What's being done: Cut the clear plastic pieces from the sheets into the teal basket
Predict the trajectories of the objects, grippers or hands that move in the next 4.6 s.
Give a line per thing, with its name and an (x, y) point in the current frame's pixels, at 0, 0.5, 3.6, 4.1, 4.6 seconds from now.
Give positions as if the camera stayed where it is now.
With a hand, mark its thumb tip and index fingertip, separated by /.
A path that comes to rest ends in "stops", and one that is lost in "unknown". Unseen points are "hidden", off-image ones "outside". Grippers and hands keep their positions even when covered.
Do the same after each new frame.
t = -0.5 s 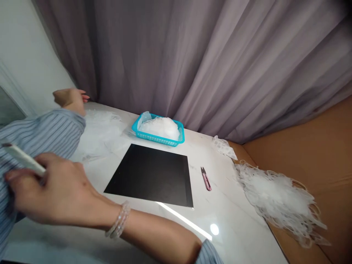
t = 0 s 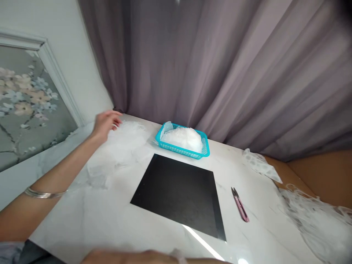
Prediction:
white-handled craft knife: hidden (168, 183) (225, 181) (211, 181) (207, 182)
clear molded plastic sheet: hidden hidden (174, 190) (169, 196) (169, 199)

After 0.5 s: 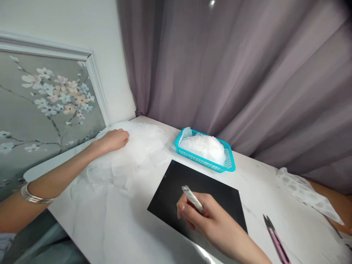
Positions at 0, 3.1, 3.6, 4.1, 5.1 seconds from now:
white-handled craft knife: (193, 199) (260, 208) (239, 204) (235, 204) (215, 230)
clear molded plastic sheet: hidden (193, 206) (187, 214) (187, 217) (188, 218)
clear plastic piece: hidden (215, 225) (210, 218) stops
right hand: (179, 201)/(183, 220) (245, 193)/(233, 196) (218, 192)/(213, 194) (215, 191)/(211, 194) (209, 200)/(204, 192)

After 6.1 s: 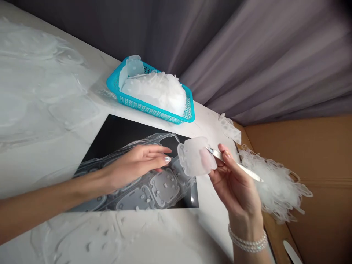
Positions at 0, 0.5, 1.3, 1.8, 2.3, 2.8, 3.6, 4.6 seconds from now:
white-handled craft knife: (235, 165) (227, 160) (245, 165) (253, 160) (251, 159) (244, 154) (247, 139) (208, 204)
clear molded plastic sheet: (132, 191) (132, 191) (132, 191) (132, 191) (132, 191) (132, 191) (126, 176) (125, 184)
clear plastic piece: (196, 156) (184, 156) (182, 163) (179, 162) (179, 162) (177, 159) hidden hidden
left hand: (166, 157)/(173, 152) (166, 156)/(173, 164) (164, 149)/(168, 155) (167, 155)/(170, 138) (167, 155)/(172, 146) (162, 150)/(165, 143) (157, 180)/(169, 173) (167, 198)/(178, 182)
right hand: (223, 152)/(216, 147) (213, 149)/(206, 145) (222, 156)/(213, 159) (225, 154)/(222, 164) (224, 151)/(221, 162) (221, 148)/(216, 157) (233, 122)/(205, 126) (183, 181)/(178, 179)

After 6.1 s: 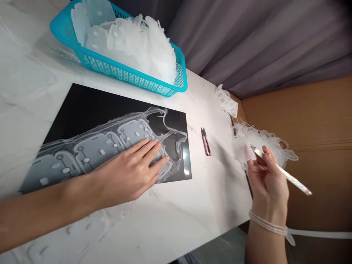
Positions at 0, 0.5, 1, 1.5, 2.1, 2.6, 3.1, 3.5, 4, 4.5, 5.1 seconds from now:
white-handled craft knife: (282, 171) (218, 150) (218, 154) (241, 158) (246, 159) (247, 154) (246, 158) (212, 161) (210, 145) (181, 174) (180, 205)
clear molded plastic sheet: (105, 163) (96, 168) (96, 168) (96, 168) (96, 168) (96, 168) (96, 168) (113, 159) (116, 146) (113, 145) (112, 146)
clear plastic piece: (244, 150) (173, 148) (171, 151) (166, 148) (168, 149) (151, 118) outside hidden hidden hidden hidden
clear plastic piece: (154, 165) (154, 165) (154, 165) (154, 165) (154, 165) (154, 165) (154, 165) (154, 166) (159, 145) (154, 143) (154, 143)
left hand: (158, 171)/(167, 158) (160, 151)/(170, 159) (157, 152)/(161, 165) (149, 145)/(163, 139) (150, 148)/(158, 123) (137, 111)/(144, 102) (112, 15)/outside (140, 186)/(152, 162) (134, 163)/(149, 143) (127, 173)/(143, 158) (127, 173)/(142, 154)
right hand: (263, 151)/(262, 148) (207, 138)/(197, 136) (209, 140)/(197, 142) (225, 147)/(205, 152) (225, 146)/(209, 152) (223, 142)/(212, 149) (235, 139)/(207, 139) (199, 148)/(171, 149) (186, 127)/(177, 127) (150, 156)/(143, 154) (153, 168)/(144, 168)

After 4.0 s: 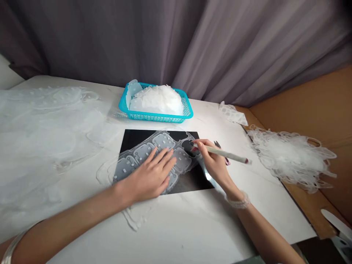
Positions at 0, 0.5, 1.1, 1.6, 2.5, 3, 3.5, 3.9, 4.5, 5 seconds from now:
white-handled craft knife: (221, 153) (204, 177) (208, 200) (208, 187) (202, 195) (195, 204) (214, 171) (214, 174) (274, 178) (233, 172)
clear plastic piece: (182, 159) (178, 158) (178, 158) (178, 158) (178, 158) (178, 158) (177, 154) (179, 156) (181, 163) (181, 163)
left hand: (167, 174)/(175, 159) (164, 183)/(173, 170) (164, 182)/(171, 168) (164, 185)/(172, 169) (162, 186)/(171, 170) (162, 184)/(169, 169) (162, 185)/(172, 167) (164, 188)/(173, 168) (150, 151)/(154, 138) (152, 147)/(149, 143)
right hand: (199, 142)/(193, 143) (178, 167)/(173, 166) (182, 175)/(175, 176) (180, 173)/(173, 172) (178, 175)/(172, 175) (176, 174)/(169, 166) (187, 160)/(179, 155) (185, 164)/(177, 161) (290, 161)/(232, 152) (250, 157)/(228, 164)

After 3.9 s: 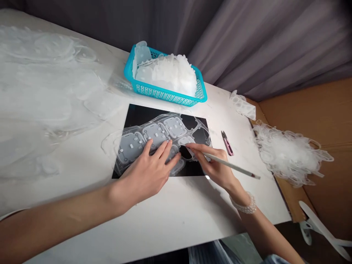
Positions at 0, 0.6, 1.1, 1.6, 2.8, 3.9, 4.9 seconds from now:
white-handled craft knife: (227, 164) (294, 175) (245, 164) (219, 225) hidden (207, 137) (195, 151)
clear molded plastic sheet: (158, 145) (163, 149) (160, 148) (173, 163) (177, 153) (167, 152) (163, 151)
clear plastic piece: (187, 141) (189, 149) (188, 148) (197, 147) (179, 129) (168, 129) (168, 129)
left hand: (169, 171)/(180, 153) (158, 132)/(162, 119) (159, 129)/(155, 124) (181, 127)/(183, 120) (175, 176)/(183, 165) (169, 155)/(167, 140) (167, 156)/(166, 141)
right hand: (194, 151)/(186, 146) (320, 161)/(250, 144) (266, 152)/(241, 156) (206, 183)/(191, 190) unknown

